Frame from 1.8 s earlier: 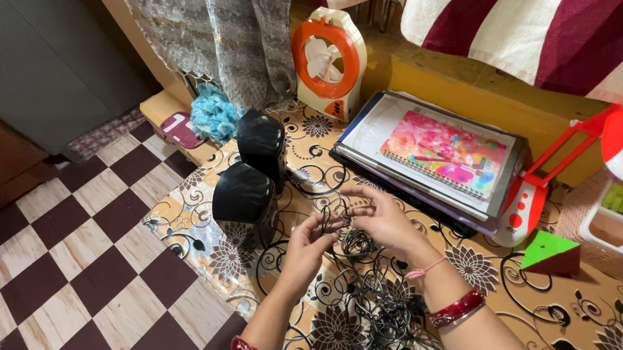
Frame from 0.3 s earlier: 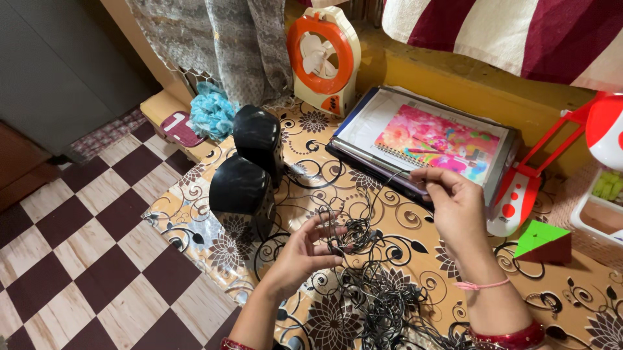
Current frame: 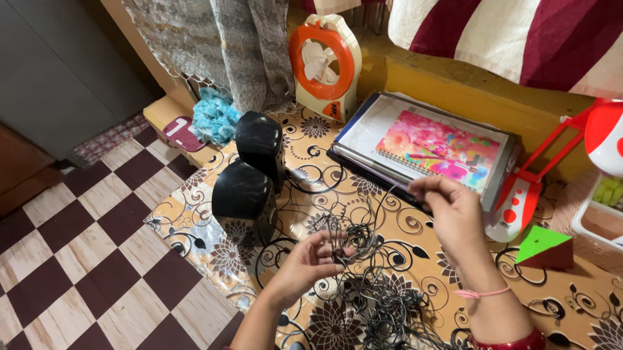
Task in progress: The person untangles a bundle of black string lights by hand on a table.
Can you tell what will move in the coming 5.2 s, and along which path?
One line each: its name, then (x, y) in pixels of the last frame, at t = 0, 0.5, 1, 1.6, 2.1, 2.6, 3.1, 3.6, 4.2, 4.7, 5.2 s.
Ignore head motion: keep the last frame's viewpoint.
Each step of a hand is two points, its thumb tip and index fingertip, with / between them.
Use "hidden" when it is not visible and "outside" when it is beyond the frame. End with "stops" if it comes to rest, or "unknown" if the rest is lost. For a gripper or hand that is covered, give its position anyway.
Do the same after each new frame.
tangled black string lights: (374, 286) (372, 279) (373, 284) (372, 290) (371, 294) (370, 298) (370, 298) (373, 293) (374, 301) (378, 283) (385, 291)
left hand: (339, 269)/(344, 235) (342, 264)/(345, 228) (330, 246)/(328, 215) (330, 245)/(330, 239) (338, 245)/(336, 252) (347, 242)/(343, 246) (329, 224)/(342, 230) (314, 214)/(327, 213) (271, 181)/(288, 172) (274, 179)/(290, 172) (380, 259)/(356, 217)
right hand: (427, 194)/(412, 187) (406, 259)/(389, 251) (425, 203)/(413, 195) (386, 224)/(381, 211) (359, 230)/(358, 223) (353, 235)/(348, 233) (344, 249)/(341, 227) (356, 243)/(355, 216) (347, 281)/(338, 252) (368, 236)/(365, 239) (373, 227)/(369, 228)

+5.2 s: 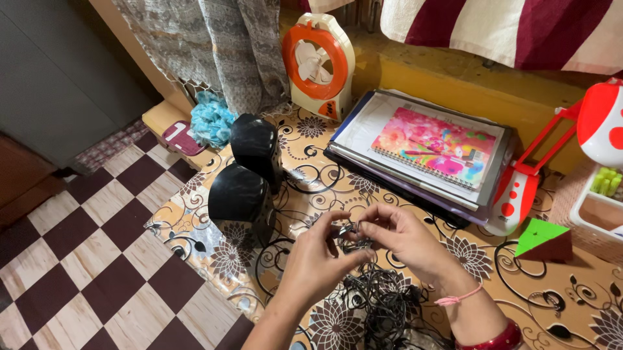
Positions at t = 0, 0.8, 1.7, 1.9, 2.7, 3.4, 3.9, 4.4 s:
tangled black string lights: (376, 290) (367, 301) (385, 291) (387, 292) (389, 285) (387, 278) stops
left hand: (370, 257)/(345, 216) (337, 220)/(334, 207) (349, 245)/(348, 224) (359, 272)/(356, 224) (360, 270)/(349, 220) (349, 264)/(347, 220) (330, 228)/(326, 191) (335, 228)/(335, 210)
right hand: (362, 226)/(360, 227) (357, 286)/(349, 258) (367, 246)/(365, 220) (371, 247)/(368, 223) (388, 242)/(381, 220) (391, 243)/(390, 219) (395, 242)/(385, 217) (392, 238)/(377, 229)

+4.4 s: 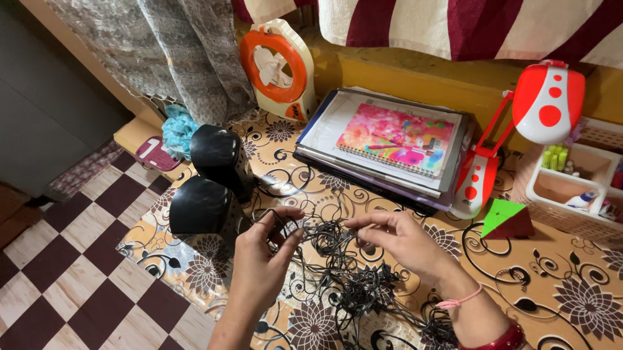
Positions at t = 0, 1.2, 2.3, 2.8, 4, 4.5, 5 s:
tangled black string lights: (356, 276) (354, 284) (356, 290) (356, 277) stops
left hand: (300, 232)/(300, 215) (334, 244)/(329, 236) (340, 275)/(310, 205) (352, 284)/(341, 228) (304, 235)/(301, 221) (293, 242)/(285, 232) (294, 258)/(285, 229)
right hand: (361, 235)/(346, 228) (337, 239)/(339, 228) (333, 256)/(327, 228) (343, 232)/(347, 224) (358, 224)/(360, 218) (394, 191)/(402, 183) (391, 193)/(397, 187)

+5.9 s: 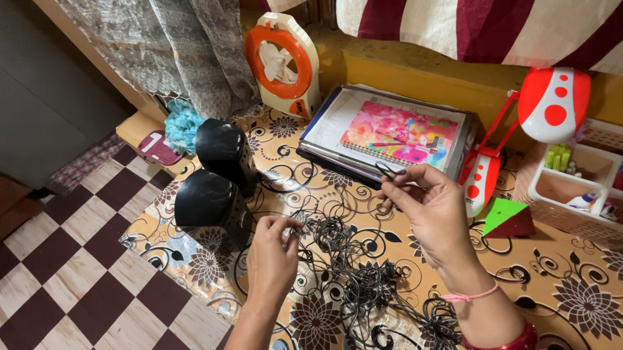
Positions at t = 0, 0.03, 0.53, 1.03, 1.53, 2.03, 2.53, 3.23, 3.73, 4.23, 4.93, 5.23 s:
left hand: (296, 238)/(300, 230) (295, 240)/(300, 230) (350, 258)/(338, 233) (319, 237)/(315, 237) (308, 231)/(307, 228) (303, 230)/(307, 230) (290, 227)/(296, 231) (311, 232)/(311, 228) (316, 244)/(315, 221) (309, 232)/(311, 232) (289, 219)/(293, 216) (309, 229)/(311, 221)
right hand: (388, 186)/(393, 183) (386, 186)/(390, 183) (367, 184)/(371, 174) (394, 186)/(398, 174) (394, 190)/(397, 181) (395, 194)/(386, 183) (382, 194)/(370, 185) (403, 163)/(398, 155) (401, 169)/(396, 158) (388, 198)/(374, 193) (386, 205)/(383, 204) (348, 224)/(347, 197)

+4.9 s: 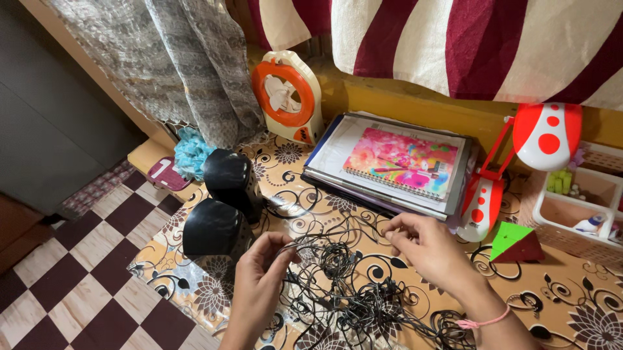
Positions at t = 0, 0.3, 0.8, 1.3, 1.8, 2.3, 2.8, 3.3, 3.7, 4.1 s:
left hand: (291, 248)/(294, 246) (310, 259)/(312, 251) (320, 263)/(322, 248) (312, 250)/(311, 245) (321, 276)/(317, 238) (319, 285)/(320, 256) (325, 295)/(309, 282) (303, 283)/(304, 276) (297, 270)/(304, 249) (296, 267)/(305, 256)
right hand: (385, 233)/(382, 232) (346, 255)/(346, 228) (351, 236)/(347, 231) (368, 220)/(360, 219) (388, 210)/(382, 209) (406, 202)/(399, 203) (411, 200)/(404, 200) (416, 201)/(409, 199) (431, 194)/(424, 193) (436, 196)/(429, 195)

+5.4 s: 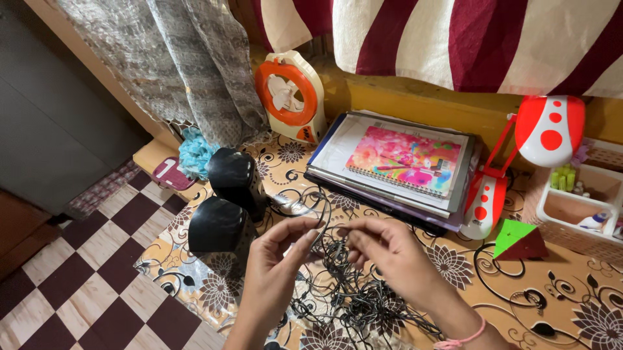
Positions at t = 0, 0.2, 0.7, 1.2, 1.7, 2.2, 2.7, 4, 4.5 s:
tangled black string lights: (358, 296) (356, 300) (357, 296) (362, 292) (359, 289) (359, 295) (364, 300) (357, 307) (344, 320)
left hand: (312, 235)/(318, 225) (322, 230)/(324, 218) (333, 262)/(338, 242) (309, 250)/(321, 258) (325, 268)/(323, 272) (309, 260)/(308, 260) (314, 298)/(308, 308) (304, 292)/(301, 281) (311, 343)/(303, 297)
right hand: (353, 237)/(340, 234) (335, 258)/(317, 248) (361, 216)/(349, 219) (386, 206)/(377, 211) (407, 189)/(397, 194) (390, 208)/(381, 211) (375, 242)/(377, 250) (373, 280)/(377, 276) (332, 295)/(334, 287)

